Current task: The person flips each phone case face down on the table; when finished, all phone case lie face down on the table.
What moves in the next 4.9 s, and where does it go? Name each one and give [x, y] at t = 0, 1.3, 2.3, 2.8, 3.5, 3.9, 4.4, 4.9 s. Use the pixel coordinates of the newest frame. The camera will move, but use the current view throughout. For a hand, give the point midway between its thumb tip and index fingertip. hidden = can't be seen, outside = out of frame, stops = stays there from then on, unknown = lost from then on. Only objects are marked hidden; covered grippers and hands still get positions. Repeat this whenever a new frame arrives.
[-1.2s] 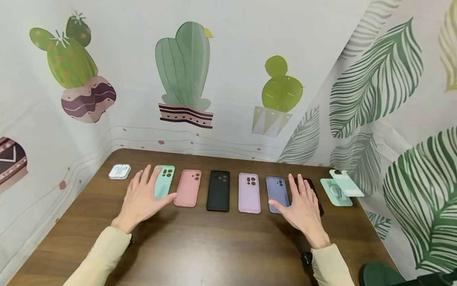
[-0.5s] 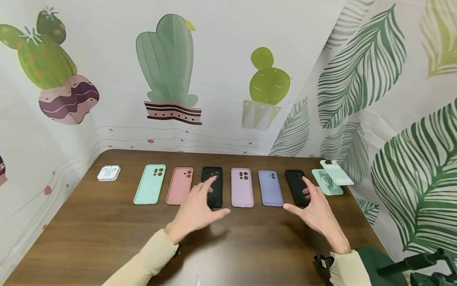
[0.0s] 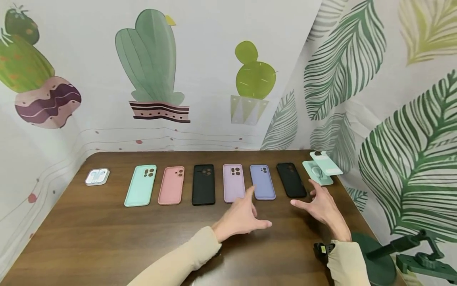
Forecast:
small black phone case: [291, 180] [293, 179] [295, 179] [296, 178] [299, 175] [298, 175] [294, 175] [293, 179]
left hand: [264, 204] [288, 190] [292, 192] [295, 186] [302, 192] [295, 176] [292, 180] [293, 192]

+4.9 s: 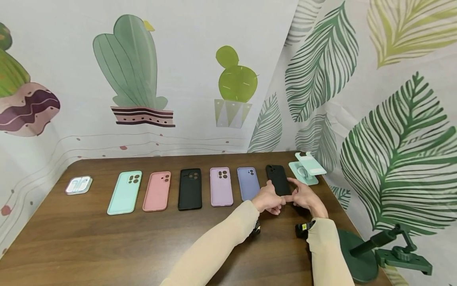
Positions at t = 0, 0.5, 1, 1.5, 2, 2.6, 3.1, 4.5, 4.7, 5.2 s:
left hand: [279, 192] [278, 194] [251, 194] [244, 195] [243, 193] [248, 196] [252, 188] [251, 179] [250, 179] [247, 178]
right hand: [287, 190] [290, 191] [278, 190] [257, 193] [256, 192] [259, 191] [259, 190] [252, 194] stops

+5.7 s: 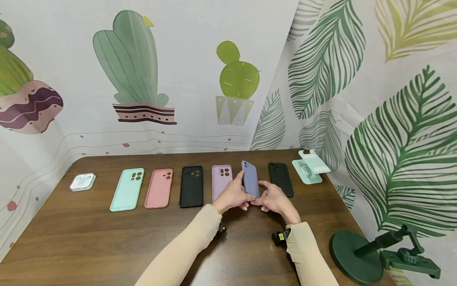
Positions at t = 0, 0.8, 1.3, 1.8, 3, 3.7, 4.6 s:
left hand: [249, 184] [248, 188] [248, 188] [250, 189] [218, 197] stops
right hand: [257, 192] [260, 192] [261, 192] [263, 189] [230, 195] stops

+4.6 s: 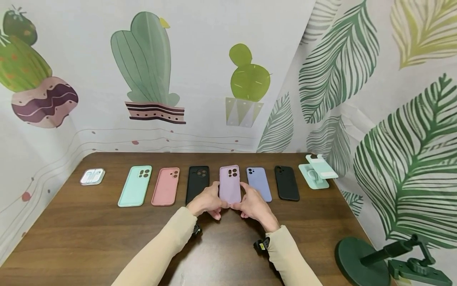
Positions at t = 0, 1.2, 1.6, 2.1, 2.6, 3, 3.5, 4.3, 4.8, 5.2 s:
left hand: [226, 197] [233, 191] [236, 192] [232, 192] [226, 182] [225, 181] [223, 180] [221, 183] [223, 190] [224, 192]

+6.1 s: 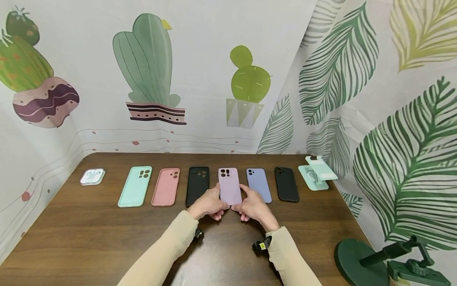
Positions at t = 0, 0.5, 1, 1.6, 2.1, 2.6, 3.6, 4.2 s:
left hand: [225, 196] [228, 197] [213, 195] [187, 195] [189, 196] stops
right hand: [237, 197] [239, 195] [234, 193] [208, 197] [203, 197] stops

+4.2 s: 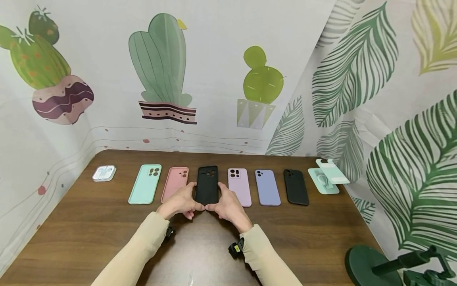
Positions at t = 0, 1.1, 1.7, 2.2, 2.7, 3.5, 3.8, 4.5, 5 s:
left hand: [200, 196] [207, 188] [211, 188] [209, 189] [201, 183] [196, 181] [195, 181] [194, 185] [197, 193]

